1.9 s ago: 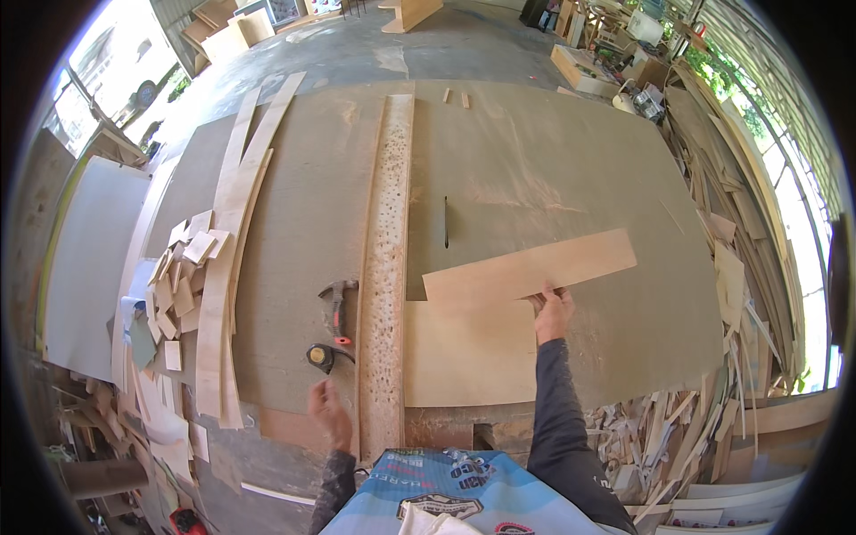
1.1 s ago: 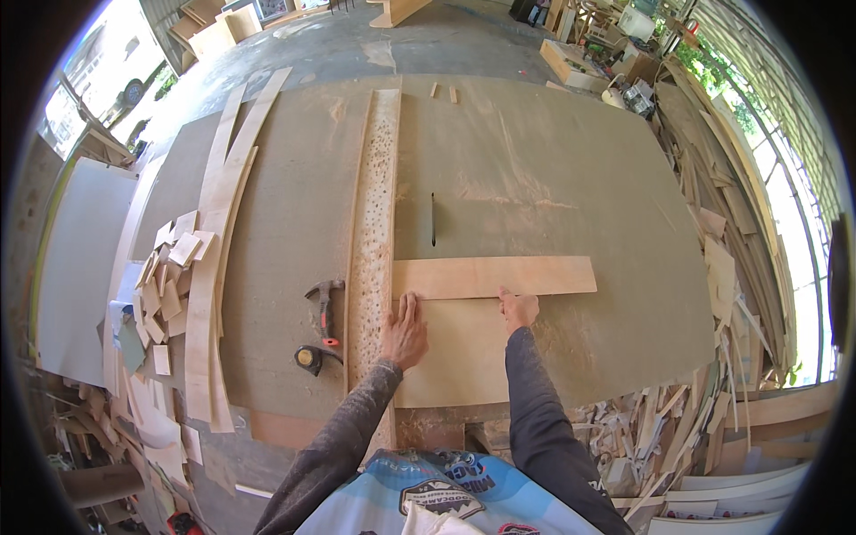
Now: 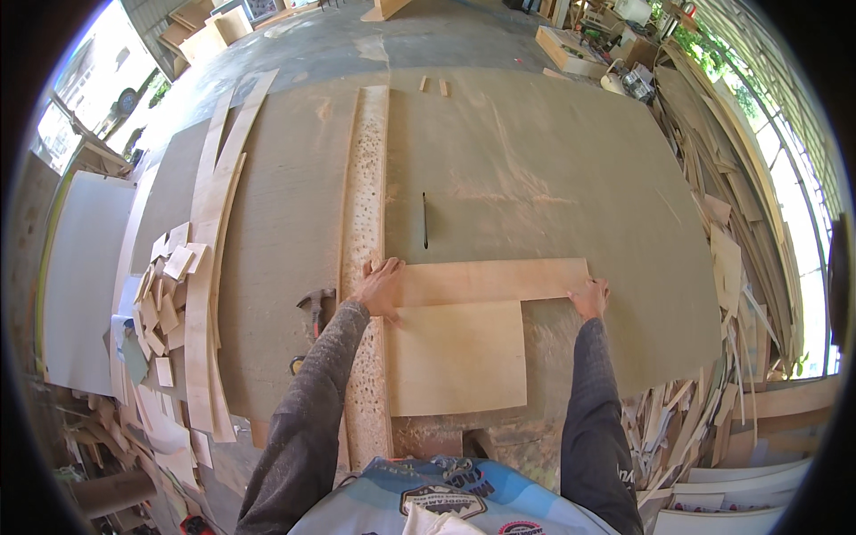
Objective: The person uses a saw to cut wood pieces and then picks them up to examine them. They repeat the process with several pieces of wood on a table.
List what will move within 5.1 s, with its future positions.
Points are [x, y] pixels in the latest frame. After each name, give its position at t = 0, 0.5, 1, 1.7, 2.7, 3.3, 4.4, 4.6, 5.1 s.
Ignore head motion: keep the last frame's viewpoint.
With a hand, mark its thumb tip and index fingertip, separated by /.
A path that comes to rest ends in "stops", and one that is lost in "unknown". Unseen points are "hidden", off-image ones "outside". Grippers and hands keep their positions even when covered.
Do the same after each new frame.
plywood strip workpiece: [488, 281] [492, 280] [496, 280] [495, 265] [493, 229] [499, 217] [495, 214] [495, 214] [504, 215]
wide plywood push board: [456, 358] [456, 358] [458, 357] [457, 343] [454, 302] [451, 289] [452, 355] stops
small plywood square: hidden hidden hidden hidden hidden [404, 223] [147, 281] [165, 306] [165, 306]
left hand: [395, 326]/[400, 264] [389, 325]/[397, 268] [390, 324]/[398, 261] [392, 315]/[396, 256] [386, 275]/[390, 224] [386, 261]/[389, 206] [182, 295]/[186, 294] [256, 302]/[254, 299] [370, 354]/[361, 345]
right hand: [568, 295]/[585, 282] [516, 347]/[536, 325] [438, 414]/[450, 385] [444, 403]/[450, 378] [437, 363]/[441, 338] [435, 348]/[438, 326] [451, 412]/[454, 396] [484, 364]/[484, 359] [536, 244]/[528, 208]

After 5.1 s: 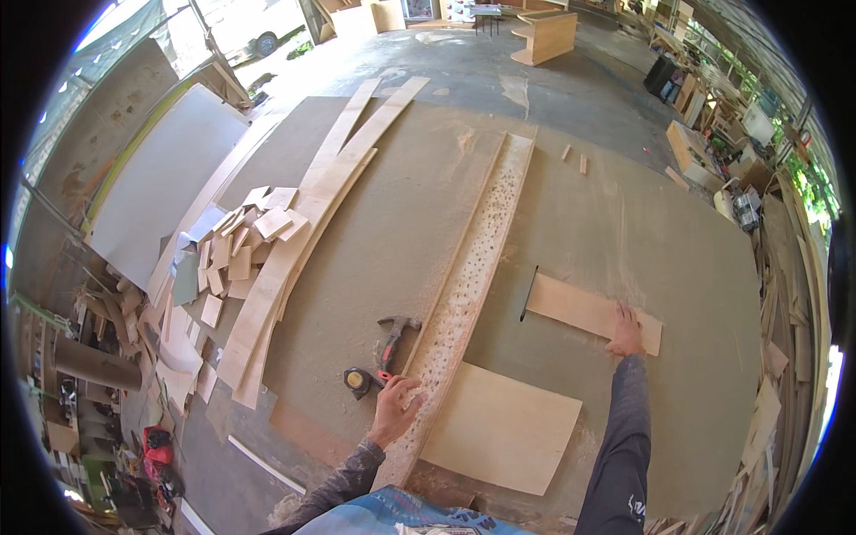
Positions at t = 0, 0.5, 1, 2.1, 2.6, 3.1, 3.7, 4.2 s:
plywood strip workpiece: [594, 312] [581, 357] [545, 365] [543, 363] [550, 367] [554, 368] [561, 351] [565, 326]
wide plywood push board: [502, 429] [502, 429] [502, 429] [502, 429] [502, 429] [502, 428] [505, 409] [512, 385]
left hand: [423, 397]/[418, 386] [416, 396]/[414, 387] [437, 406]/[438, 395] [459, 402]/[476, 362] [458, 378]/[479, 338] [456, 376]/[475, 339] [462, 360]/[480, 325] [467, 335]/[485, 300]
right hand: [609, 346]/[615, 309] [597, 388]/[608, 347] [563, 392]/[565, 348] [599, 386]/[615, 378] [595, 391]/[613, 380] [464, 476]/[481, 456] [470, 457]/[481, 439] [479, 435]/[488, 415]

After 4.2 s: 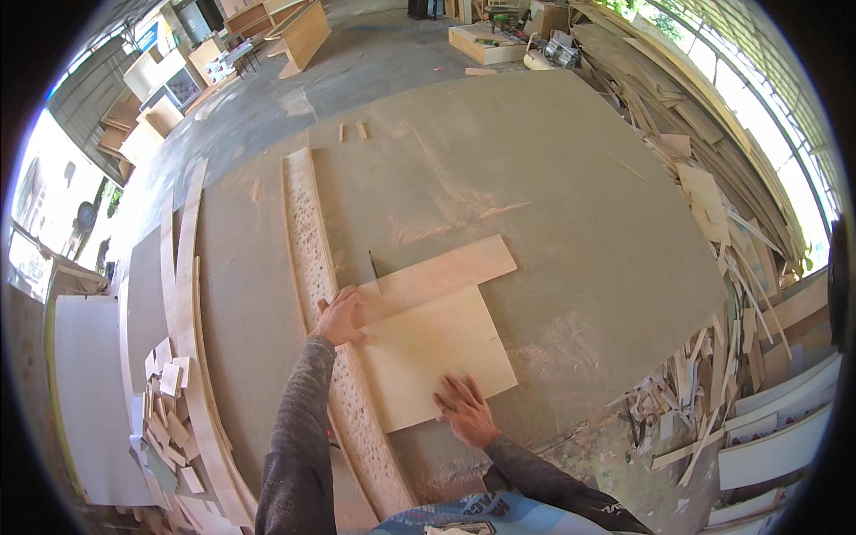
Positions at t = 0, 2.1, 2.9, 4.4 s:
plywood strip workpiece: [436, 278] [428, 253] [438, 254] [435, 333]
wide plywood push board: [435, 357] [445, 408] [455, 408] [455, 408]
small plywood square: hidden [189, 370] [152, 395] [152, 395]
left hand: [367, 345]/[360, 305] [210, 383]/[209, 376] [299, 441]/[295, 437] [403, 391]/[379, 331]
right hand: [443, 417]/[435, 397] [467, 463]/[462, 444] [484, 254]/[471, 224] [461, 328]/[451, 312]

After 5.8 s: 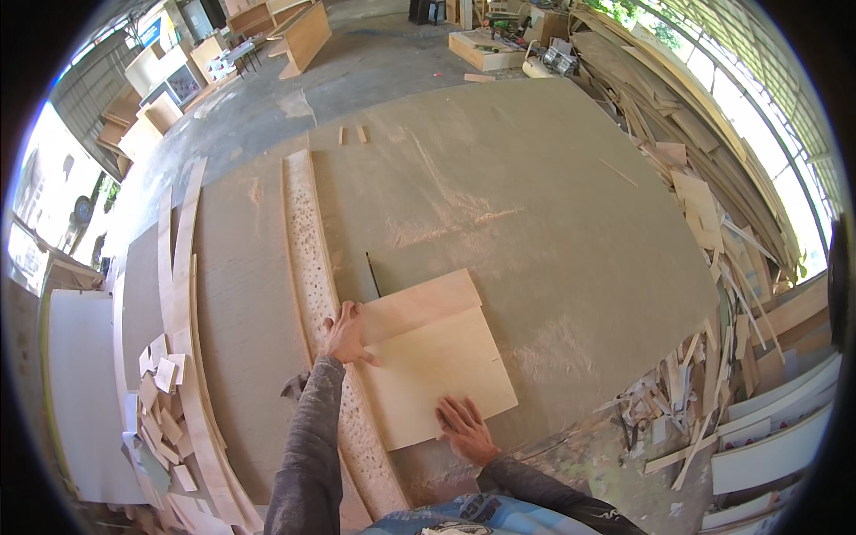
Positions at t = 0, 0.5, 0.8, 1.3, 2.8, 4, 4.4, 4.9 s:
plywood strip workpiece: [419, 305] [410, 281] [415, 266] [415, 263] [424, 260] [406, 337] stops
wide plywood push board: [437, 379] [428, 352] [423, 341] [432, 366] [447, 403] stops
small plywood square: hidden hidden [360, 287] [367, 311] [168, 413] stops
left hand: [374, 369]/[357, 305] [364, 344]/[350, 282] [360, 333]/[346, 271] [369, 356]/[353, 295] [290, 431]/[278, 427] [341, 419]/[332, 410] [393, 379]/[371, 344] [395, 388]/[368, 338]
right hand: [441, 436]/[438, 411] [431, 413]/[427, 386] [426, 400]/[422, 374] [435, 425]/[432, 399] [464, 266]/[452, 233] [434, 340]/[422, 311] [432, 340]/[429, 306] [442, 420]/[444, 393]

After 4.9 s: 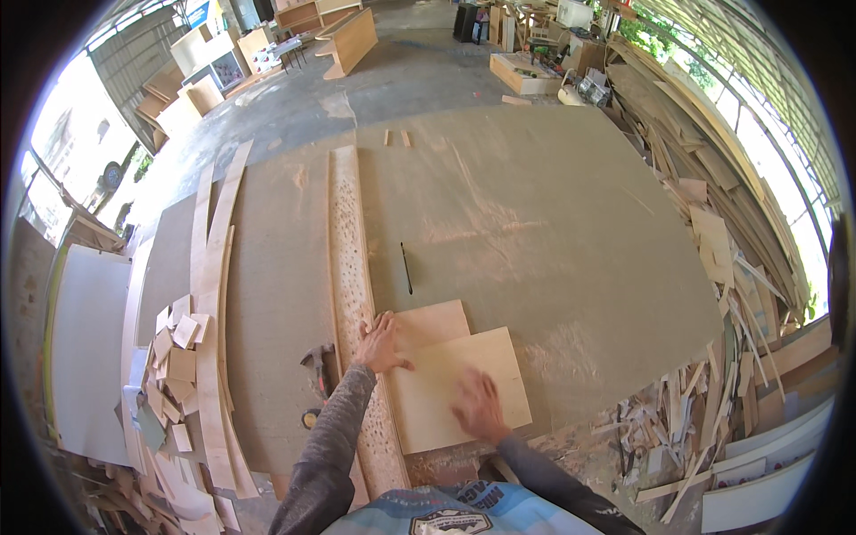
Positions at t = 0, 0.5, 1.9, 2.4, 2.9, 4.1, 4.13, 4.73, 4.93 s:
plywood strip workpiece: [428, 325] [432, 325] [424, 270] [426, 265] [426, 265] [435, 263] [436, 263] [434, 317] [411, 328]
wide plywood push board: [459, 391] [463, 390] [449, 331] [445, 332] [456, 390] stops
small plywood square: hidden hidden [394, 276] [394, 278] [398, 331] [167, 347] stops
left hand: [413, 372]/[394, 323] [415, 370]/[394, 324] [397, 316]/[382, 263] [395, 317]/[383, 268] [394, 340]/[389, 316] [305, 407]/[296, 403] [303, 408]/[293, 403] [344, 393]/[336, 386] [357, 386]/[349, 379]
right hand: [454, 407]/[459, 382] [463, 445]/[460, 428] [447, 387]/[444, 370] [445, 388]/[443, 370] [462, 447]/[458, 432] [467, 277]/[460, 252] [466, 276]/[458, 250] [457, 338]/[457, 312] [433, 342]/[430, 320]

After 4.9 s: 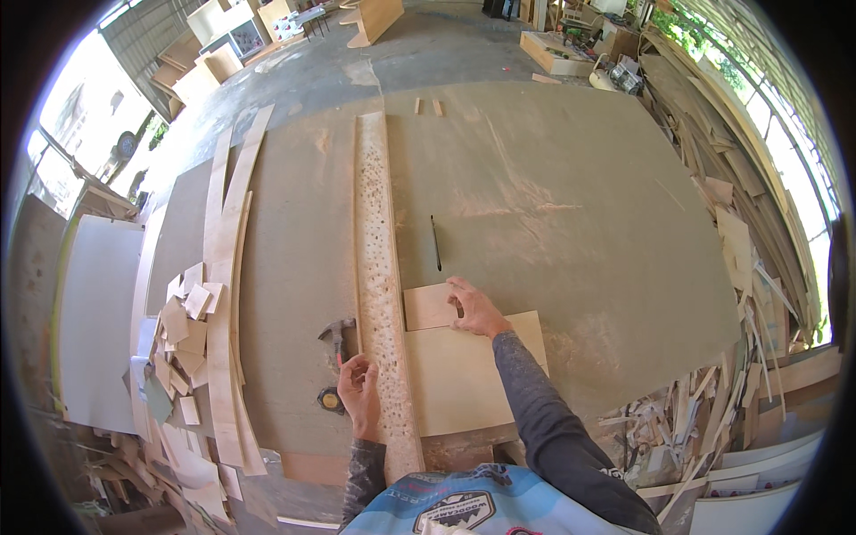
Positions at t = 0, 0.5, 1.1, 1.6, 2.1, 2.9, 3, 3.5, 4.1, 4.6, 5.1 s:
plywood strip workpiece: [431, 306] [423, 309] [425, 308] [430, 307] [429, 286] [435, 251] [435, 248] [440, 242] stops
wide plywood push board: [477, 376] [477, 376] [477, 375] [479, 374] [477, 353] [474, 317] [473, 315] [473, 315] [480, 373] stops
small plywood square: hidden hidden hidden hidden hidden [412, 257] [412, 255] [414, 254] [432, 301] [191, 317] [185, 317]
left hand: [372, 367]/[365, 358] [404, 339]/[391, 319] [428, 351]/[408, 297] [429, 351]/[410, 294] [422, 330]/[409, 278] [416, 296]/[402, 240] [415, 292]/[401, 236] [416, 291]/[404, 236] [417, 313]/[418, 302] [207, 337]/[207, 334] [249, 404]/[212, 371]
right hand: [453, 323]/[451, 299] [449, 319]/[448, 306] [458, 404]/[462, 382] [465, 432]/[465, 410] [463, 414]/[462, 391] [457, 381]/[455, 355] [455, 377]/[454, 352] [455, 375]/[455, 348] [475, 425]/[476, 404] [480, 424]/[479, 402] [482, 426]/[484, 403]

